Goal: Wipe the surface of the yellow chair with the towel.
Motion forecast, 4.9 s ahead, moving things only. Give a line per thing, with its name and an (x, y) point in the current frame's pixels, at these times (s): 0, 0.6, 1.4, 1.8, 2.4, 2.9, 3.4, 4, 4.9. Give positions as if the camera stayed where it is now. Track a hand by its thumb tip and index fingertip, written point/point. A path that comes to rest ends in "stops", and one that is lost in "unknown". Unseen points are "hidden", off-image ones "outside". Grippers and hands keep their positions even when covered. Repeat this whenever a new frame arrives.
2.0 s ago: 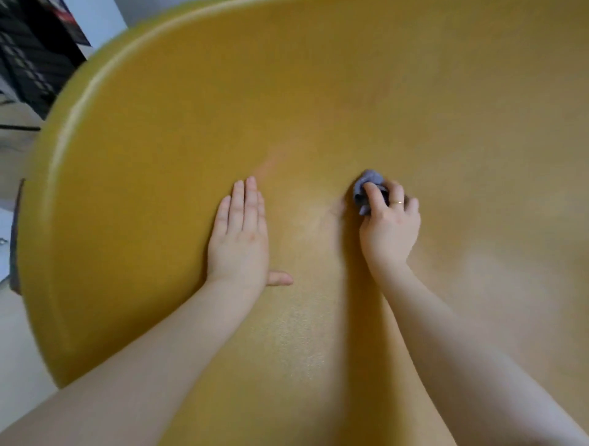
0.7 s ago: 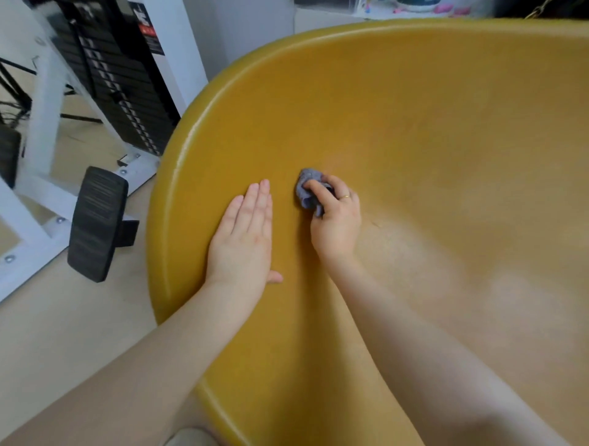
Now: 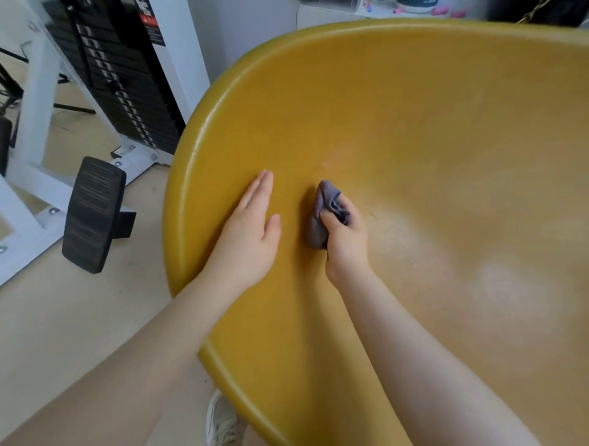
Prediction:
gray-purple towel: (325, 211) (308, 198) (271, 247) (297, 175) (326, 137) (319, 197) (322, 247) (335, 252) (363, 226)
left hand: (280, 212)/(271, 169) (268, 299)/(259, 228) (254, 289)/(232, 201) (257, 255)/(243, 175) (283, 223)/(277, 151) (304, 227)/(297, 156) (312, 242)/(302, 163) (309, 243)/(303, 167) (333, 262)/(327, 192)
right hand: (320, 213)/(322, 189) (309, 199)/(310, 177) (281, 257)/(260, 240) (311, 193)/(293, 176) (335, 157)/(321, 139) (337, 200)/(318, 196) (328, 256)/(315, 241) (325, 263)/(329, 254) (376, 235)/(365, 234)

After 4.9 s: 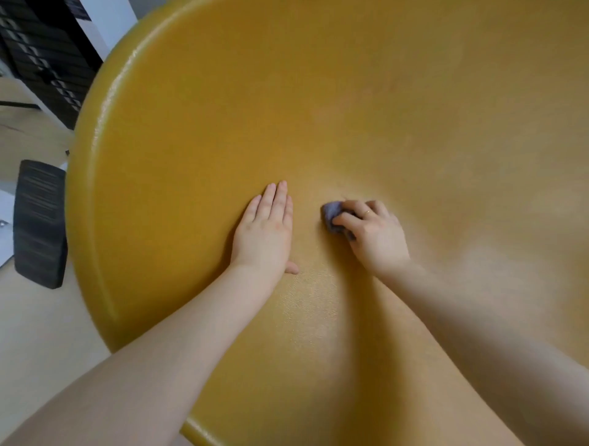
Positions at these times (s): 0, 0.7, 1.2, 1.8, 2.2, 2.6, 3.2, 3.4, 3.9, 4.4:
gray-purple towel: (334, 217) (335, 209) (370, 258) (314, 184) (373, 102) (249, 137) (206, 84) (282, 28) (250, 21) (219, 73)
left hand: (302, 260)/(289, 182) (302, 258)/(291, 181) (303, 260)/(291, 183) (302, 245)/(289, 179) (263, 174)/(249, 91) (231, 154)/(219, 81) (173, 134)/(137, 29) (176, 127)/(138, 23) (187, 136)/(138, 35) (193, 110)/(154, 3)
right hand: (347, 226)/(338, 226) (351, 214)/(340, 206) (388, 265)/(369, 251) (327, 201)/(318, 185) (381, 122)/(385, 97) (261, 153)/(245, 127) (212, 97)/(204, 71) (286, 51)/(285, 15) (259, 50)/(254, 5) (236, 96)/(221, 54)

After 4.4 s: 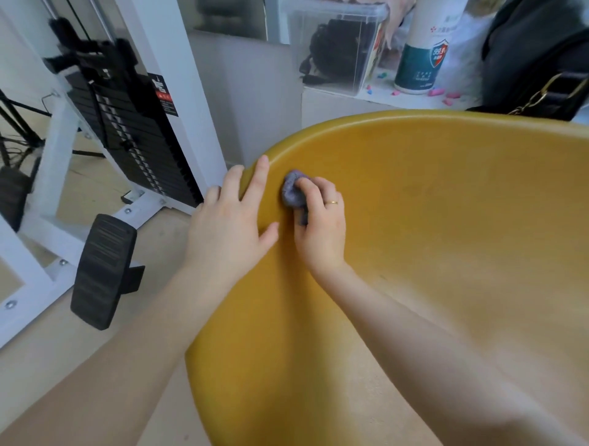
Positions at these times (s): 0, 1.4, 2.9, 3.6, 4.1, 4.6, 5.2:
gray-purple towel: (294, 192) (344, 222) (392, 199) (415, 184) (406, 252) (465, 155) (447, 133)
left hand: (275, 222)/(259, 154) (322, 233)/(311, 143) (330, 243)/(346, 181) (338, 243)/(351, 187) (360, 236)/(376, 157) (365, 230)/(383, 155) (372, 225)/(391, 152)
right hand: (306, 209)/(297, 179) (361, 229)/(344, 211) (407, 207)/(395, 197) (425, 184)/(418, 183) (414, 258)/(403, 251) (468, 163)/(456, 150) (444, 153)/(455, 126)

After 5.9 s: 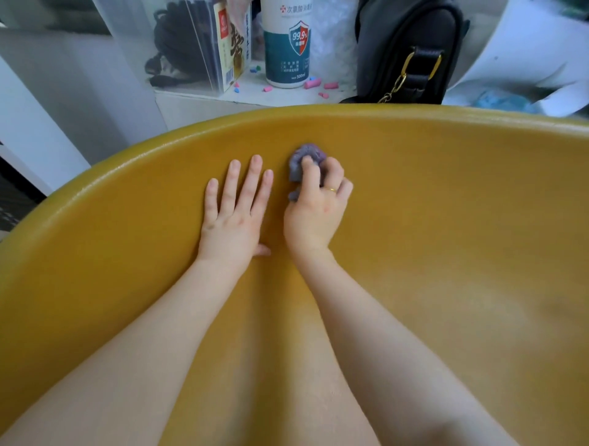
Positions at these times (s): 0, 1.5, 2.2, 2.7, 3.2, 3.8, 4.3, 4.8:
gray-purple towel: (304, 165) (167, 210) (206, 327) (240, 297) (283, 252) (289, 262) (312, 289) outside
left hand: (263, 266)/(257, 171) (178, 298)/(136, 217) (190, 300)/(180, 226) (212, 323)/(210, 244) (223, 348)/(222, 255) (226, 348)/(224, 257) (242, 357)/(254, 276) (245, 360)/(253, 285)
right hand: (299, 190)/(305, 160) (177, 234)/(162, 203) (223, 345)/(201, 310) (255, 313)/(242, 280) (299, 269)/(282, 250) (306, 278)/(289, 264) (330, 293)/(314, 290) outside

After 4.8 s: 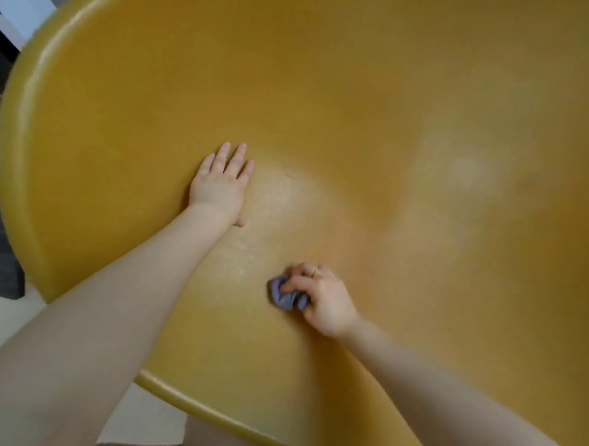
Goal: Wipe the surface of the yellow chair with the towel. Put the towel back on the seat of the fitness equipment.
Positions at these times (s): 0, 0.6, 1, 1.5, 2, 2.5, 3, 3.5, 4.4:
gray-purple towel: (285, 292) (401, 284) (333, 337) (515, 354) hidden hidden hidden hidden hidden
left hand: (243, 217)/(249, 153) (298, 331)/(302, 264) (308, 290)/(307, 261) (410, 256)/(410, 231) unknown
right hand: (301, 299)/(283, 294) (413, 292)/(401, 272) (345, 338)/(329, 321) (535, 345)/(516, 320) unknown

